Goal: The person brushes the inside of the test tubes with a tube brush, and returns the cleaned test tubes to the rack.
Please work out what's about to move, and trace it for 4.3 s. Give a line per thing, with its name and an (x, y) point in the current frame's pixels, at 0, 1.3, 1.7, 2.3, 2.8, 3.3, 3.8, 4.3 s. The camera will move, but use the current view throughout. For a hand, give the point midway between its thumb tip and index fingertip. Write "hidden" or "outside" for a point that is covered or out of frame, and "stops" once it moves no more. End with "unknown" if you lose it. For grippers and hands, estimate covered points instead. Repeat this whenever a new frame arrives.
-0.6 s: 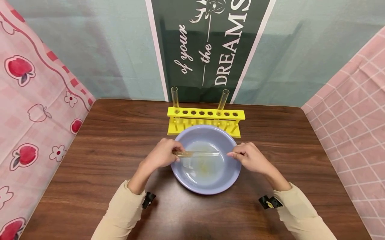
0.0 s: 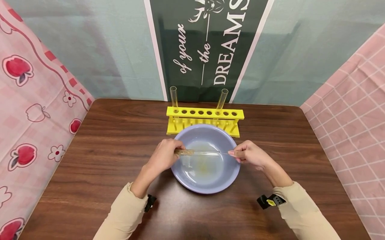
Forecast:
wire tube brush with tan bristles: (203, 153) (209, 152) (209, 151) (210, 150) (213, 149) (217, 149) (222, 148) (229, 148)
clear glass test tube: (190, 153) (180, 153) (178, 152) (178, 150) (177, 148) (175, 148) (171, 149) (166, 149)
left hand: (182, 153) (173, 157) (172, 156) (171, 153) (168, 151) (166, 151) (161, 152) (156, 152)
right hand: (239, 159) (249, 157) (247, 154) (253, 158) (256, 158) (260, 158) (261, 156) (270, 156)

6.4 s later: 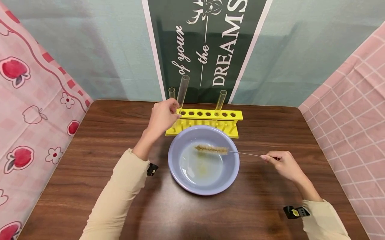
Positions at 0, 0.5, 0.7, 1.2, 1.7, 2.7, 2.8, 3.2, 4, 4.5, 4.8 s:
clear glass test tube: (181, 97) (190, 89) (191, 88) (193, 89) (192, 99) (192, 104) stops
left hand: (183, 112) (193, 102) (194, 99) (196, 100) (195, 110) (194, 113) (195, 113) (189, 115) (197, 120) (216, 113) (220, 110)

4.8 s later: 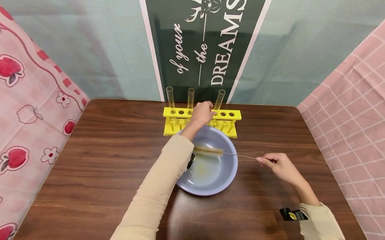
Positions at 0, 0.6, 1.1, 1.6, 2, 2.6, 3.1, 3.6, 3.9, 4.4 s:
clear glass test tube: (217, 107) (218, 106) (217, 104) (218, 98) (217, 92) (199, 94) (171, 97) (160, 114) (157, 128) (155, 141)
left hand: (218, 109) (222, 109) (222, 110) (223, 102) (223, 96) (204, 101) (175, 104) (161, 120) (159, 131) (157, 142)
right hand: (267, 165) (267, 166) (267, 166) (267, 165) (267, 164) (269, 166) (269, 166) (266, 165) (267, 165) (272, 157)

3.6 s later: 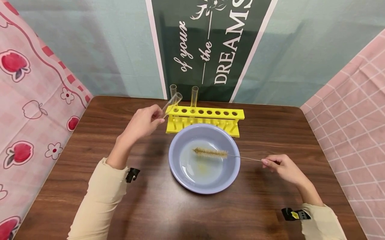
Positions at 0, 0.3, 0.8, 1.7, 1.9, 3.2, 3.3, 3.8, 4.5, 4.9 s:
wire tube brush with tan bristles: (231, 155) (231, 155) (235, 148) (236, 143) (236, 143) (235, 147) (235, 147) (233, 148) (228, 149) (223, 148)
clear glass test tube: (164, 112) (160, 126) (159, 138) (166, 140) (166, 139) (169, 142) (169, 142) (169, 143) stops
left hand: (164, 118) (162, 129) (160, 140) (166, 142) (167, 142) (169, 145) (169, 145) (170, 146) stops
right hand: (269, 165) (270, 165) (275, 157) (277, 153) (277, 153) (275, 156) (274, 156) (272, 157) (268, 157) (261, 156)

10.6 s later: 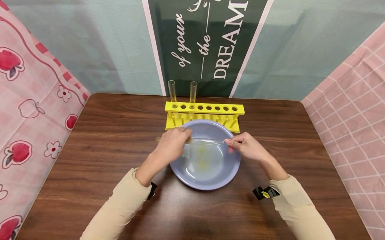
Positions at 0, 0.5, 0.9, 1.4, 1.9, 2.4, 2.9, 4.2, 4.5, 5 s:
wire tube brush with tan bristles: (199, 141) (200, 142) (202, 142) (203, 142) (204, 143) (206, 143) (208, 143) (212, 143) (215, 143) (217, 144)
clear glass test tube: (188, 141) (189, 141) (189, 141) (187, 142) (185, 142) (181, 143) (179, 142) (176, 141) (175, 141) (172, 142)
left hand: (187, 142) (188, 143) (187, 143) (185, 144) (182, 144) (178, 143) (178, 146) (172, 142) (171, 143) (170, 146)
right hand: (232, 148) (236, 149) (238, 149) (240, 148) (243, 148) (244, 150) (246, 149) (254, 150) (256, 151) (259, 151)

